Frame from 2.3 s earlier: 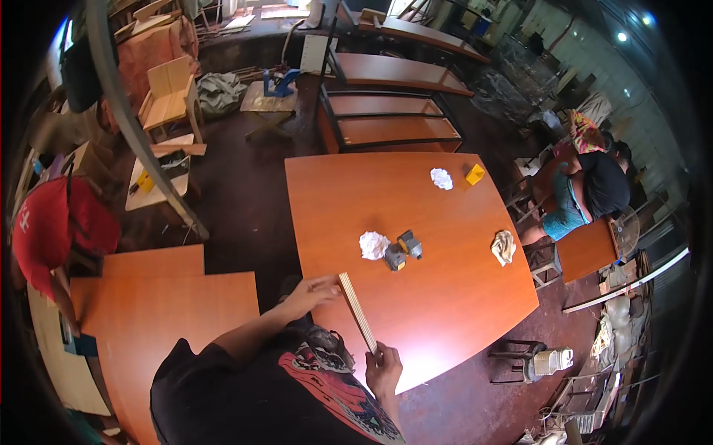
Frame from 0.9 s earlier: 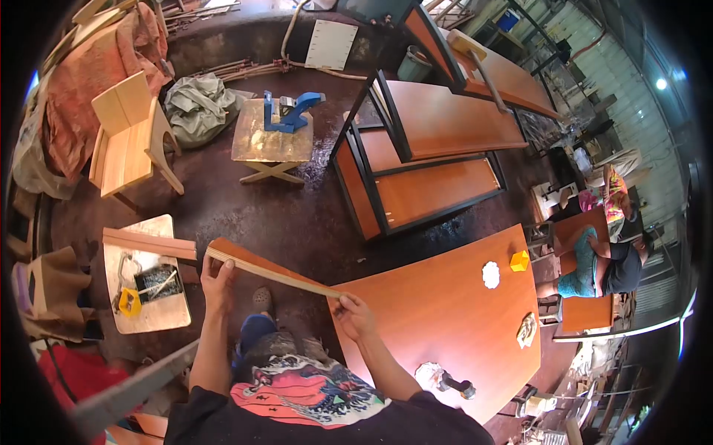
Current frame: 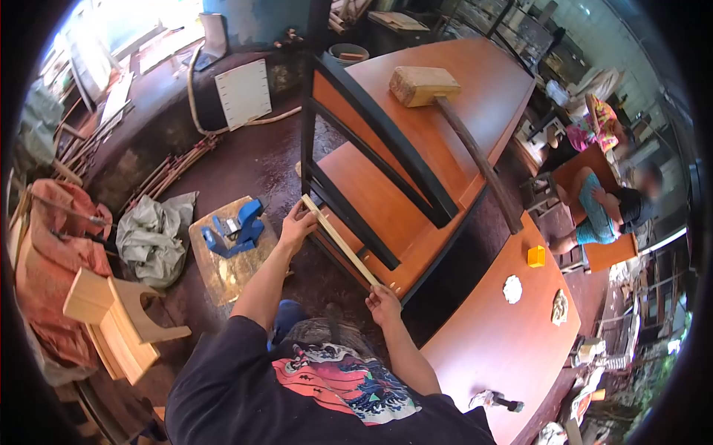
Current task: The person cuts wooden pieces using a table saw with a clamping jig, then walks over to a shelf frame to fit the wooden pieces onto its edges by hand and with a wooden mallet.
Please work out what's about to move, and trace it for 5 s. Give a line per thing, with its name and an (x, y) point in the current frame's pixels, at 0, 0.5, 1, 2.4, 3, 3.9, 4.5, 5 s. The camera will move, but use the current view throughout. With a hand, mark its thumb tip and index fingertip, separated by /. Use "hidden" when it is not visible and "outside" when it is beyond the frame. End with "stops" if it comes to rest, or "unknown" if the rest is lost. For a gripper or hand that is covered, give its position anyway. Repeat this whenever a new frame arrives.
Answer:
orange-faced plywood strip: (341, 244) (341, 217) stops
left hand: (314, 213)/(304, 201) (317, 186)/(312, 179) (317, 184)/(310, 181) (313, 181)/(307, 179) (314, 181)/(307, 179) (312, 179)/(308, 178) (311, 176)/(305, 167) (306, 176)/(311, 167)
right hand: (378, 287)/(377, 285) (378, 262)/(380, 263) (379, 259)/(381, 259) (361, 256)/(366, 258) (370, 244)/(371, 247) stops

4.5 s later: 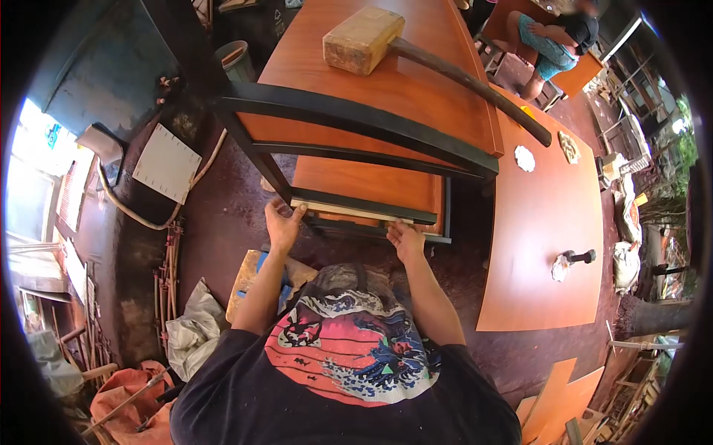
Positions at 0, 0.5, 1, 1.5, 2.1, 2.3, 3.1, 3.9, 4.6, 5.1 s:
orange-faced plywood strip: (351, 212) (351, 212) (353, 215) (382, 264) (449, 269) (428, 285) (538, 254) (528, 132) (486, 25) outside
left hand: (300, 204)/(286, 199) (295, 207)/(291, 194) (297, 206)/(291, 190) (330, 252)/(328, 242) (420, 282)/(411, 274) (398, 294)/(390, 292) (506, 207)/(489, 195) (440, 61)/(430, 46) (433, 51)/(427, 42) (432, 55)/(422, 46)
right hand: (398, 220)/(398, 220) (398, 221)/(399, 220) (401, 222)/(399, 222) (427, 274)/(425, 273) (494, 253)/(491, 254) (473, 270)/(471, 270) (544, 283)/(543, 284) (540, 153)/(536, 156) (498, 40)/(494, 40) outside

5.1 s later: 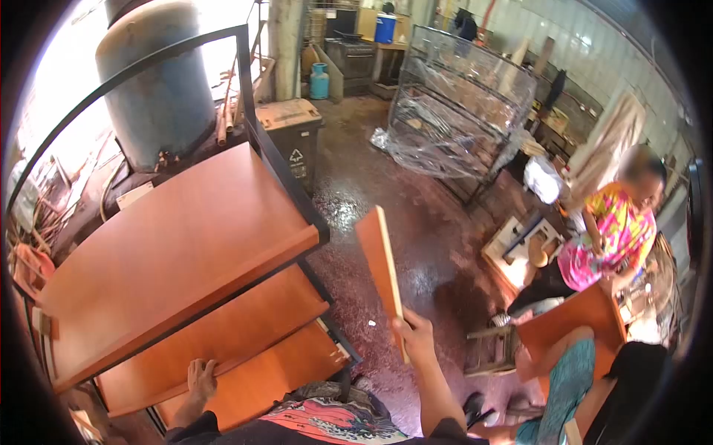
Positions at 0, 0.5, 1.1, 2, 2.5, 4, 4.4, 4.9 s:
orange-faced plywood strip: (383, 274) (310, 186) (298, 171) (289, 162) (269, 152) (282, 171) (286, 164) (279, 155)
left hand: (216, 380)/(213, 364) (300, 357)/(281, 344) (366, 292)/(358, 288) (337, 211)/(321, 191) (321, 211)/(314, 205) (321, 230)/(319, 221) (321, 206)/(300, 196) (311, 204)/(293, 198)
right hand: (391, 321)/(390, 309) (325, 209)/(316, 200) (309, 196)/(300, 183) (302, 189)/(293, 169) (301, 187)/(280, 163) (291, 182)/(273, 157) (292, 182)/(273, 157) (258, 121)/(240, 117)

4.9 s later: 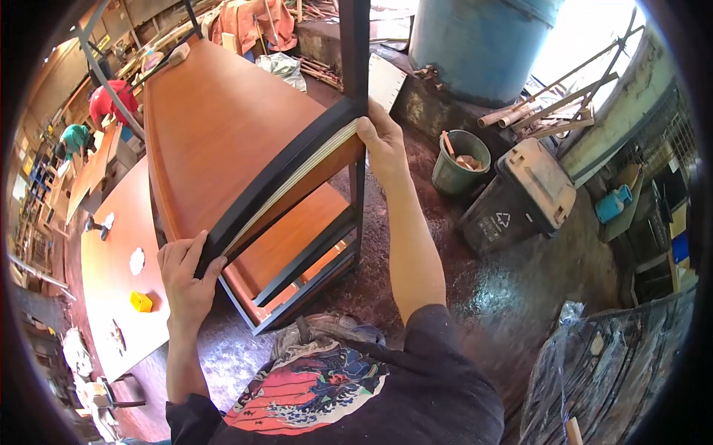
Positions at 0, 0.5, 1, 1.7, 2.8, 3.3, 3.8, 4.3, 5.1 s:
orange-faced plywood strip: (292, 189) (296, 182) (300, 172) (326, 158) (305, 172) (306, 162) (313, 166) (246, 196) (332, 109)
left hand: (220, 262)/(204, 235) (243, 241)/(226, 206) (252, 225)/(236, 200) (335, 149)/(316, 131) (334, 162)/(320, 138) (327, 160)/(313, 138) (330, 162)/(316, 138) (319, 161)/(311, 143) (349, 99)/(330, 97)
right hand: (358, 121)/(369, 95) (357, 119)/(355, 93) (357, 121)/(353, 94) (355, 127)/(345, 103) (450, 143)/(429, 132) (498, 221)/(458, 206) (450, 137)/(429, 148) (381, 218)/(378, 232) (411, 129)/(411, 134)

